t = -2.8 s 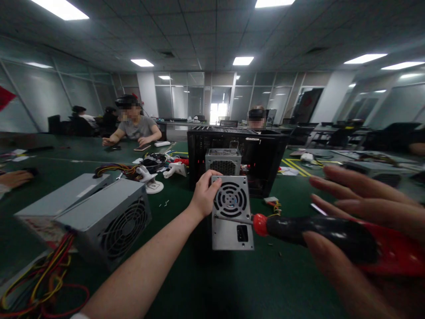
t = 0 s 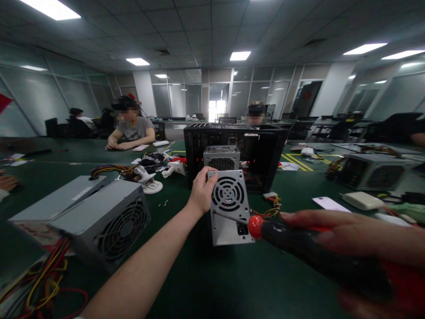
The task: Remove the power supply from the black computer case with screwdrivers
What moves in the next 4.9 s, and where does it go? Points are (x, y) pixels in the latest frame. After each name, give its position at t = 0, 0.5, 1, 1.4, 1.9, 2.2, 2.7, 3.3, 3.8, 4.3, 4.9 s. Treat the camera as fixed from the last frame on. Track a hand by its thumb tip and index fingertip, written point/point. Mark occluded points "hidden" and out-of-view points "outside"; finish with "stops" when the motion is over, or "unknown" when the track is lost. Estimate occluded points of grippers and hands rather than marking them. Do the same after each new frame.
red and black screwdriver: hidden (296, 220) (289, 228) (299, 211) (300, 220) (299, 220) (313, 217) (314, 242) (322, 227) (309, 219) (320, 224)

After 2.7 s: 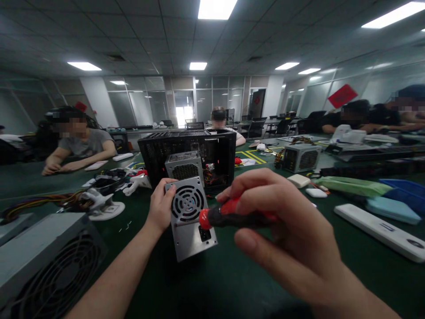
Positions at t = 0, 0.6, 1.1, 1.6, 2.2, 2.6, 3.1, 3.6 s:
red and black screwdriver: (222, 215) (228, 236) (228, 223) (227, 216) (228, 220) (230, 226) stops
right hand: (232, 230)/(237, 219) (220, 258)/(234, 237) (227, 243)/(244, 237) (234, 234)/(234, 212) (223, 223)/(244, 218) (240, 247)/(231, 228) (228, 253)/(235, 224) (227, 261)/(235, 226)

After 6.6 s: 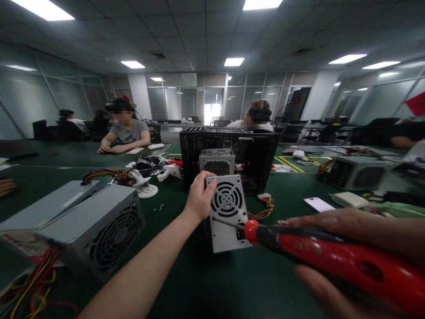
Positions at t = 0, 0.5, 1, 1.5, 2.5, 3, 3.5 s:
silver power supply with round fan grille: (228, 213) (225, 216) (225, 217) (224, 214) (227, 205) (227, 198) (228, 197)
red and black screwdriver: (282, 241) (311, 233) (303, 240) (292, 216) (273, 199) (264, 202) (254, 208)
left hand: (212, 179)/(213, 180) (212, 180)/(212, 181) (212, 180)/(212, 182) (216, 185)/(208, 173) (223, 180)/(216, 174) (223, 174)/(216, 173) (223, 174)/(215, 173)
right hand: (279, 241)/(298, 220) (321, 270)/(329, 230) (285, 248)/(328, 233) (276, 208)/(305, 201) (264, 194)/(279, 184) (261, 224)/(272, 187) (252, 231)/(258, 199)

